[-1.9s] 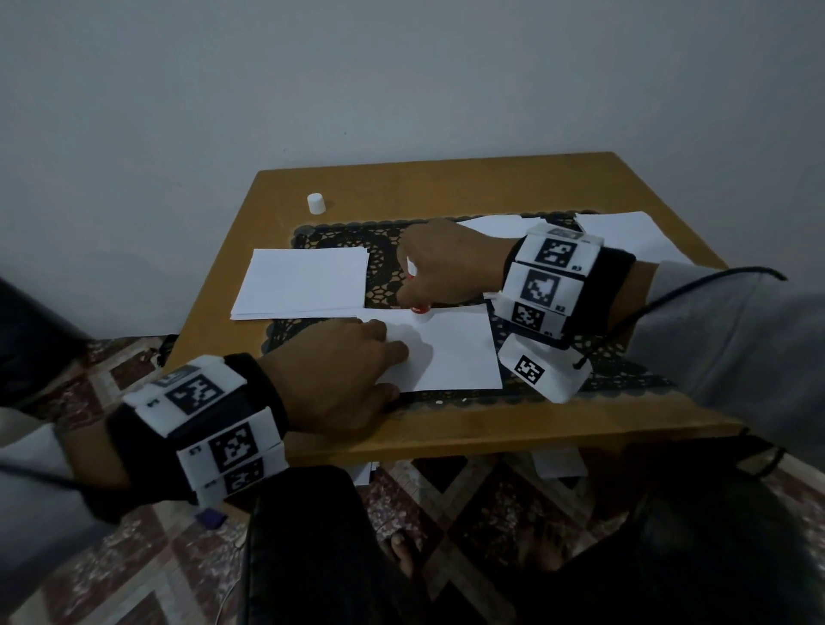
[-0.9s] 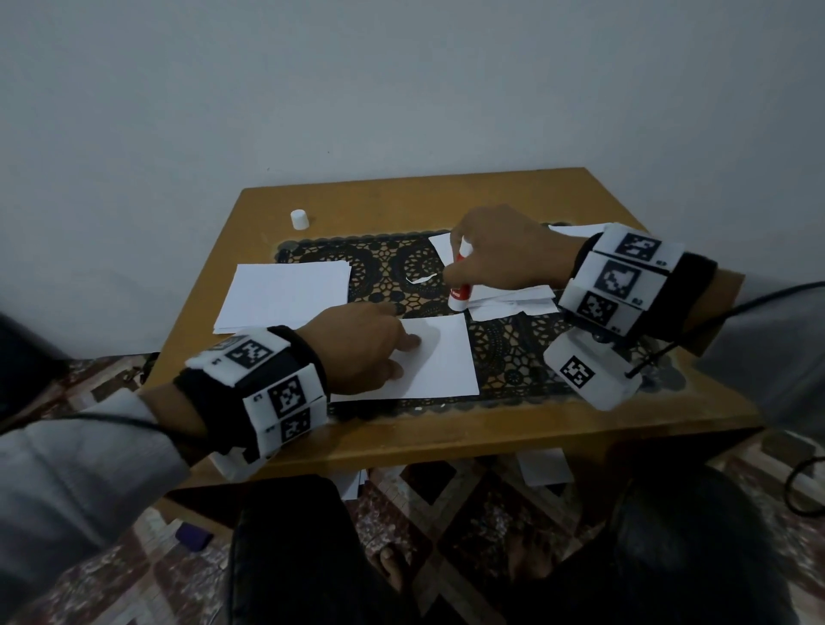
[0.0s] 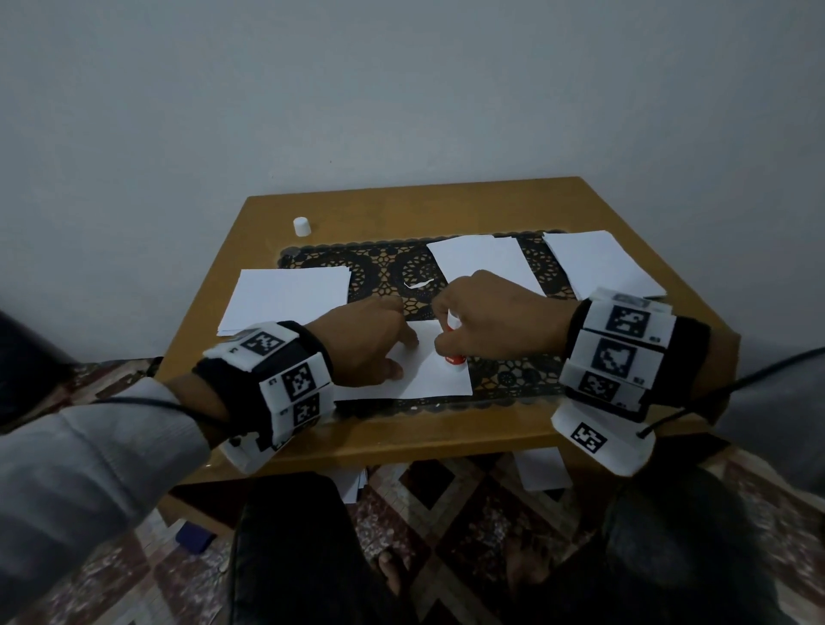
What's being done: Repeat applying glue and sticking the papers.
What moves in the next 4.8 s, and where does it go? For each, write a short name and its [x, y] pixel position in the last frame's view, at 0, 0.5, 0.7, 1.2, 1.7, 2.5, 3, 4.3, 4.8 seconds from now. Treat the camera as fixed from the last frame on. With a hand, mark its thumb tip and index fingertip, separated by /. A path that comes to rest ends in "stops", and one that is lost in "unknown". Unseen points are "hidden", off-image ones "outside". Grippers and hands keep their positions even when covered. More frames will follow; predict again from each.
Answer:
red and white glue stick: [455, 339] [486, 320] [499, 308] [497, 298] [462, 297] [433, 280] [433, 295] [509, 322] [480, 301]
white paper sheet: [401, 360] [397, 359] [399, 356] [394, 322] [381, 336] [417, 363] [419, 365] [416, 361] [399, 329]
left hand: [407, 369]/[422, 338] [405, 371]/[403, 317] [405, 367]/[402, 328] [369, 308]/[392, 274] [358, 324]/[367, 297] [419, 361]/[419, 317] [420, 364]/[418, 323] [415, 356]/[399, 312] [355, 312]/[384, 288]
right hand: [434, 342]/[458, 339] [464, 318]/[488, 323] [476, 304]/[500, 309] [474, 298]/[495, 300] [445, 294]/[464, 293] [421, 287]/[446, 278] [419, 289]/[440, 286] [483, 309]/[504, 313] [461, 296]/[485, 293]

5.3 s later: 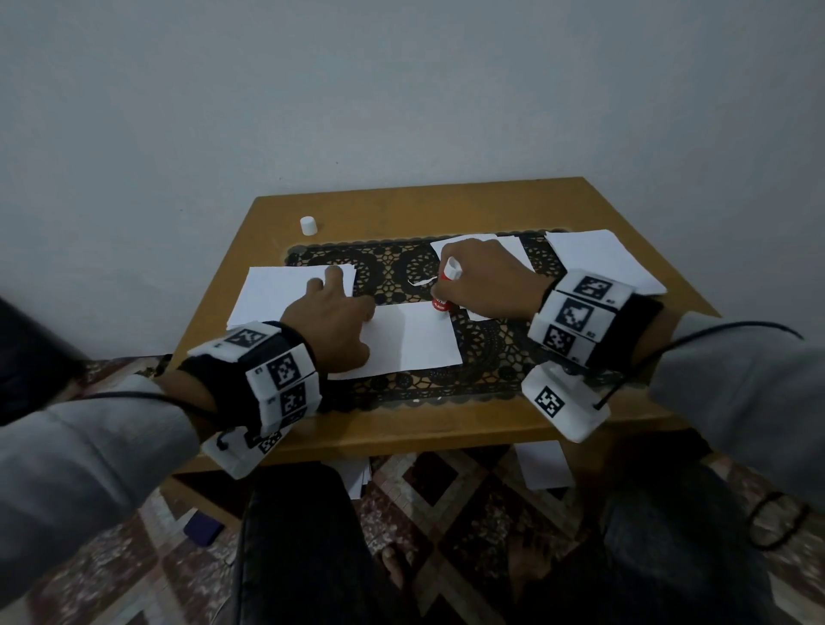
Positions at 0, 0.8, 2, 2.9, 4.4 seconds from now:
red and white glue stick: [446, 286] [456, 320] [537, 196] stops
white paper sheet: [603, 259] [603, 259] [603, 259] [614, 255] [622, 238]
left hand: [366, 349]/[370, 310] [377, 352]/[417, 309] [414, 344]/[424, 315] stops
right hand: [430, 286]/[447, 284] [437, 320]/[461, 317] [529, 216]/[544, 197] [582, 301]/[576, 268] [628, 237]/[635, 233]

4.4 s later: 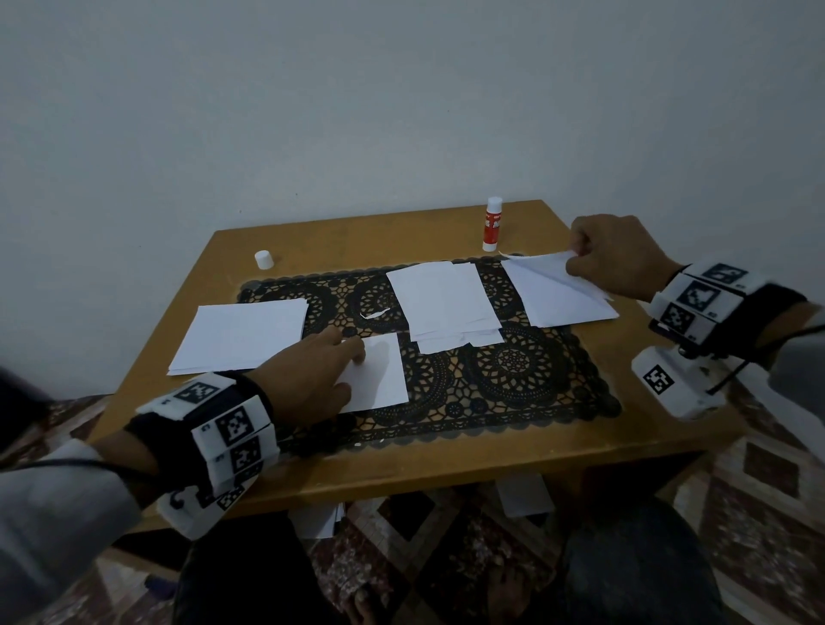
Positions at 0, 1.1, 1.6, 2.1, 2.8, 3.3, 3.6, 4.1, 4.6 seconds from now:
white paper sheet: [554, 271] [361, 314] [331, 362] [332, 373] [331, 374] [335, 376] [330, 375] stops
left hand: [355, 382]/[367, 353] [308, 314]/[319, 315] [283, 363]/[257, 386] [286, 375]/[256, 389] [286, 377]/[256, 392] [309, 380]/[307, 336] [321, 405]/[328, 351] [325, 405]/[323, 346] [309, 404]/[298, 326]
right hand: [574, 263]/[580, 260] [415, 283]/[431, 277] [390, 351]/[404, 355] [389, 359]/[405, 361] [388, 361]/[407, 362] [382, 349]/[403, 343] [335, 427]/[348, 352] [324, 447]/[334, 363] [318, 446]/[328, 360]

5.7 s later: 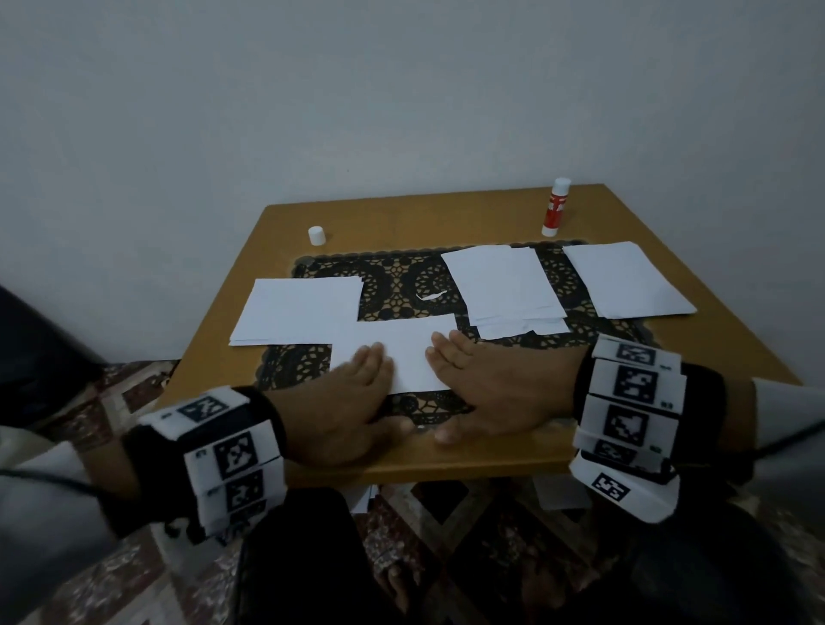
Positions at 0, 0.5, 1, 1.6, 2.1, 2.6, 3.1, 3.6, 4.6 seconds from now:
white paper sheet: [397, 354] [405, 352] [396, 355] [395, 356] [396, 357] [396, 347] [303, 284] [294, 310] [297, 310]
left hand: [409, 416]/[388, 352] [430, 375]/[422, 321] [392, 419]/[386, 351] [378, 389]/[394, 350] [374, 370]/[391, 324] [352, 309]/[355, 317] [254, 256]/[254, 242] [246, 308]/[253, 297] [439, 280]/[453, 273]
right hand: [436, 435]/[428, 346] [433, 434]/[429, 344] [395, 449]/[400, 362] [410, 449]/[409, 357] [427, 452]/[423, 375] [430, 402]/[426, 380] [367, 280]/[370, 290] [349, 304]/[356, 316] [561, 249]/[570, 259]

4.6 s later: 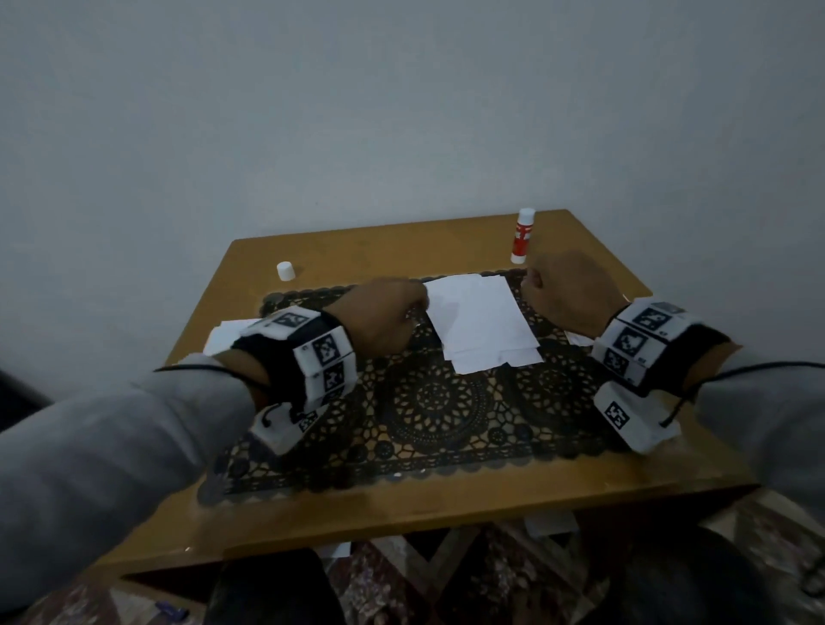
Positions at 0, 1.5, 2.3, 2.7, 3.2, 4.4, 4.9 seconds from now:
red and white glue stick: [522, 236] [522, 236] [521, 235] [471, 247] [336, 356] [434, 355] [437, 359]
white paper sheet: [478, 316] [439, 373] [386, 420] [387, 426] stops
left hand: [410, 316]/[424, 308] [377, 355]/[387, 363] [338, 409]/[358, 423] [357, 448]/[376, 406] [364, 489]/[376, 420] [398, 436]/[425, 384] [391, 440]/[423, 382]
right hand: [529, 279]/[539, 289] [520, 295]/[533, 303] [511, 250]/[519, 245] [464, 257]/[489, 271] [323, 359]/[338, 350] [419, 363]/[438, 354] [420, 357]/[439, 354]

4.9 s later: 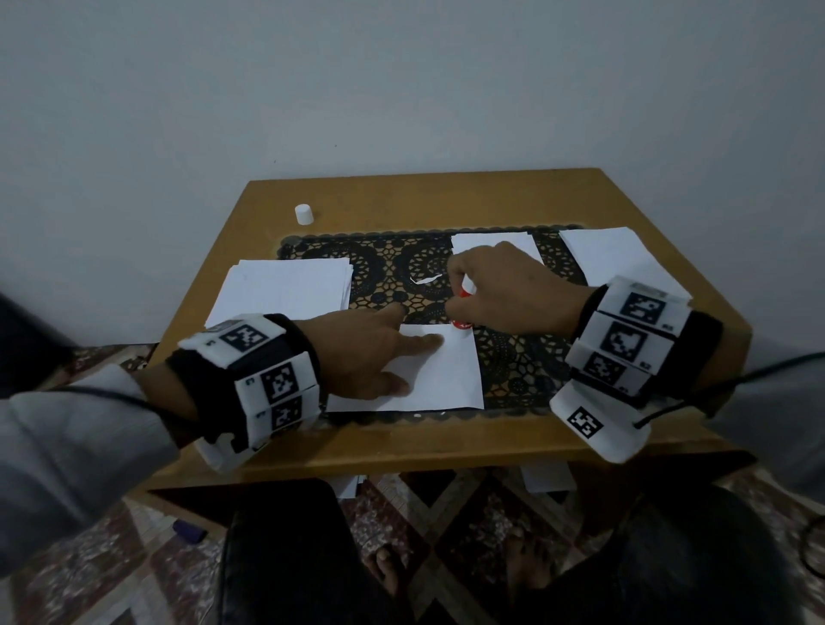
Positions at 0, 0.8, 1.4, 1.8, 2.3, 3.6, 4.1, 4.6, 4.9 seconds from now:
red and white glue stick: [464, 304] [485, 371] [508, 319] [499, 296] [438, 280] [432, 299] [422, 363] [441, 379] [478, 333]
white paper sheet: [409, 369] [409, 369] [408, 364] [376, 341] [388, 360] stops
left hand: [411, 383]/[445, 330] [415, 384]/[439, 318] [410, 358]/[406, 331] [377, 324]/[402, 271] [404, 366]/[390, 309] [407, 365]/[414, 320] [406, 367]/[415, 326] [403, 371]/[414, 320] [401, 370]/[407, 302]
right hand: [444, 303]/[465, 300] [457, 368]/[480, 366] [478, 308]/[498, 316] [477, 280]/[493, 289] [418, 278]/[446, 281] [415, 295]/[449, 307] [404, 362]/[424, 364] [420, 372]/[441, 373] [465, 321]/[472, 325]

